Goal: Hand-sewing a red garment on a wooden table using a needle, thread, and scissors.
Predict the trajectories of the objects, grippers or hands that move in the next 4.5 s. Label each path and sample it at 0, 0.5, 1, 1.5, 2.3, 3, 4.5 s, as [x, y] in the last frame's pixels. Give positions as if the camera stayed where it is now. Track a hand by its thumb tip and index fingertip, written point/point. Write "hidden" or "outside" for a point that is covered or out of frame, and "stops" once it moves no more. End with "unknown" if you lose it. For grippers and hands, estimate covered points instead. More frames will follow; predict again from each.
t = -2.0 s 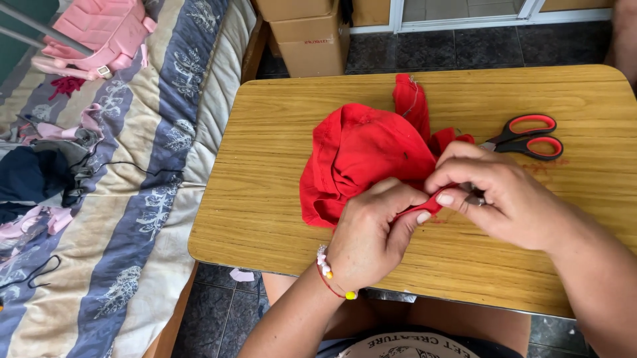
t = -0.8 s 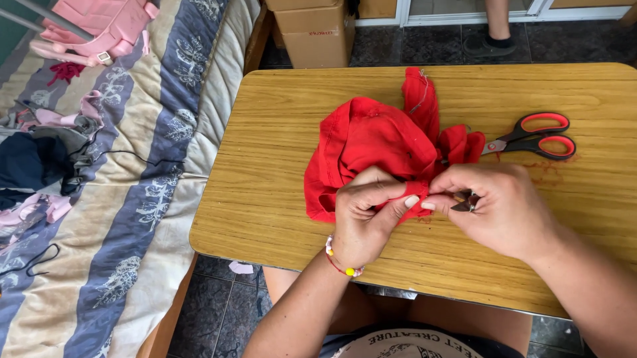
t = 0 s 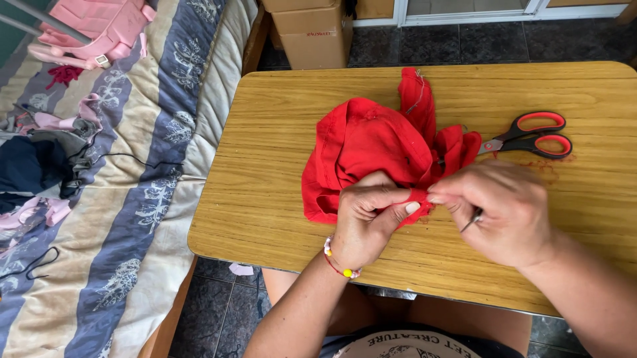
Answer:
small metal thread snips: [474, 218] [546, 149] [511, 136] [433, 193] [433, 192] [473, 204] [631, 106]
left hand: [418, 204]/[421, 197] [416, 203]/[418, 198] [414, 201]/[417, 192] [408, 197]/[410, 188] [409, 199]/[412, 190] [409, 198]/[415, 193] [394, 209]/[414, 201]
right hand: [447, 178]/[441, 188] [497, 122]/[505, 131] [485, 148]/[510, 111] [421, 199]/[441, 192] [421, 198]/[441, 192] [429, 202]/[444, 184] [601, 92]/[595, 98]

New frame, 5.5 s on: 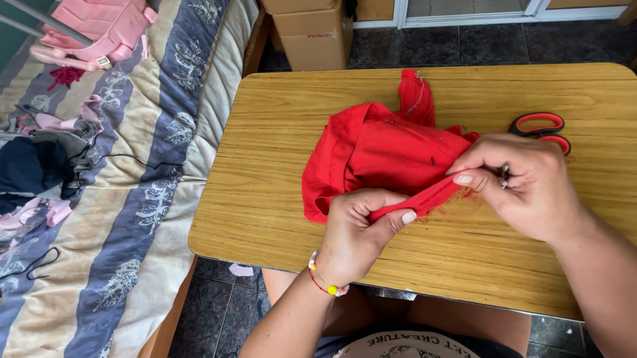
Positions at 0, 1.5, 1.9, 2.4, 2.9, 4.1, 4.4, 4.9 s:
small metal thread snips: [505, 176] [474, 210] [471, 180] [436, 201] [431, 197] [467, 208] [466, 212] [443, 184]
left hand: [416, 213]/[420, 208] [417, 206]/[413, 198] [412, 205]/[410, 197] [407, 198]/[408, 191] [409, 201]/[409, 193] [410, 201]/[408, 193] [413, 204]/[412, 195] [405, 193]/[403, 188]
right hand: [455, 173]/[455, 173] [438, 185]/[431, 186] [436, 197]/[460, 144] [427, 200]/[456, 205] [422, 196]/[462, 208] [432, 197]/[421, 179] [442, 183]/[435, 189] [438, 188]/[448, 181]

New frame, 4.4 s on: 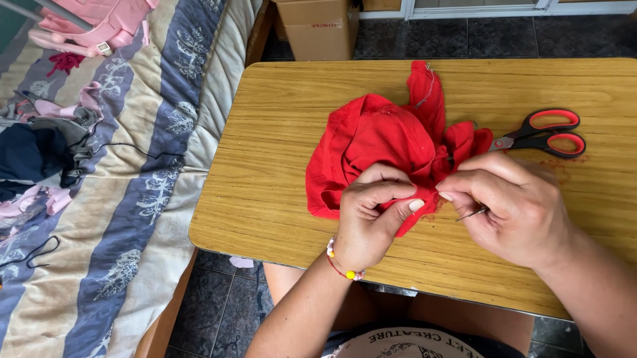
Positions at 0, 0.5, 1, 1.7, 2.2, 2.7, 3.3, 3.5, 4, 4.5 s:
small metal thread snips: [476, 212] [452, 182] [436, 188] [435, 187] [435, 188] [434, 190] [436, 191] [436, 191] [436, 192] [433, 195]
left hand: [420, 202]/[419, 192] [412, 191]/[410, 185] [413, 194]/[411, 186] [414, 194]/[412, 185] [413, 195]/[412, 186] [415, 201]/[410, 188] [417, 201]/[411, 189] stops
right hand: [452, 181]/[444, 187] [447, 186]/[457, 179] [432, 193]/[446, 194] [432, 191]/[449, 194] [433, 191]/[448, 193] [431, 192]/[443, 193] [431, 193]/[448, 195] [430, 192]/[451, 196] [430, 194]/[445, 195] [431, 197]/[444, 200]

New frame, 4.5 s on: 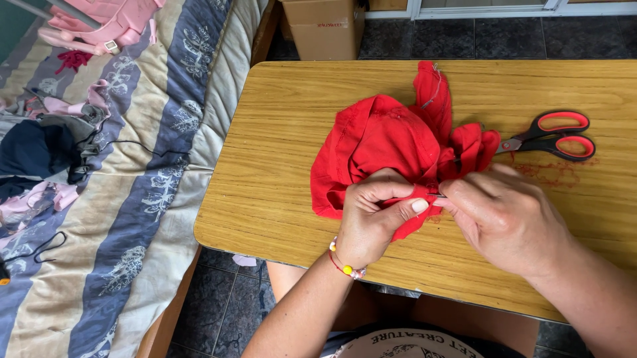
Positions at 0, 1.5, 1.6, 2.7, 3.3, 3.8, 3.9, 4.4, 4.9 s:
small metal thread snips: [440, 196] [536, 191] [544, 186] [510, 192] [447, 195] [444, 193] [444, 193] [435, 220] [482, 213]
right hand: [438, 198]/[451, 201] [500, 153]/[496, 162] [511, 145]/[504, 156] [482, 161]/[477, 166] [444, 198]/[452, 197] [441, 198]/[449, 198] [440, 198]/[450, 198] [430, 218]/[444, 216] [452, 189]/[442, 186]

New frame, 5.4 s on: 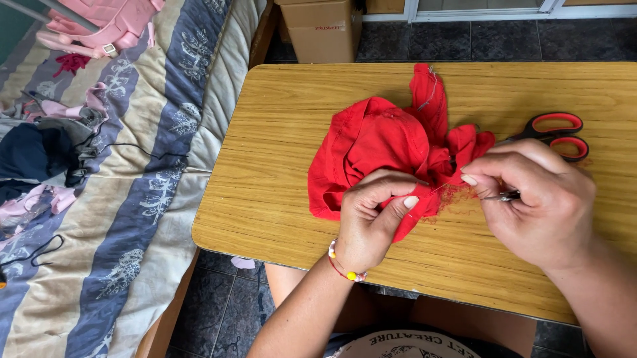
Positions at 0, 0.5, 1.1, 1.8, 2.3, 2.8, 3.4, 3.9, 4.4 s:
small metal thread snips: [507, 196] [496, 203] [465, 197] [437, 192] [437, 193] [437, 194] [426, 240] [488, 207] [569, 173]
right hand: [473, 163]/[468, 168] [464, 171]/[459, 175] [479, 176]/[482, 162] [438, 198]/[451, 200] [436, 198]/[455, 205] [437, 198]/[455, 207] [432, 222]/[429, 223] [443, 189]/[441, 184] [497, 155]/[505, 151]

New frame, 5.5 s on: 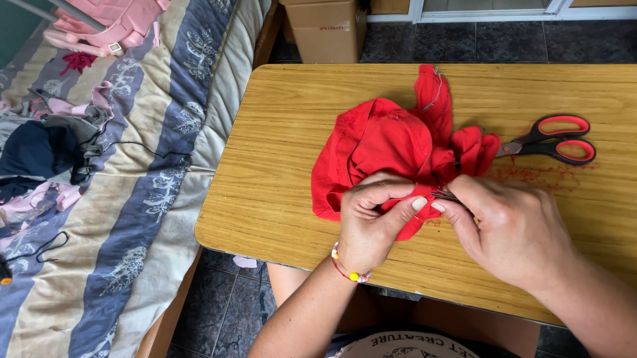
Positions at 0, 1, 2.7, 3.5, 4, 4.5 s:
small metal thread snips: [447, 196] [425, 238] outside [515, 184] [475, 186] [502, 195]
left hand: [425, 200]/[423, 192] [429, 199]/[427, 195] [426, 201]/[431, 197] [439, 223]/[438, 219] [433, 218]/[443, 208] [422, 204]/[430, 198]
right hand: [442, 202]/[459, 206] [420, 242]/[427, 234] [586, 114]/[586, 100] [467, 189]/[464, 184] [441, 191]/[434, 177] [449, 198]/[448, 185]

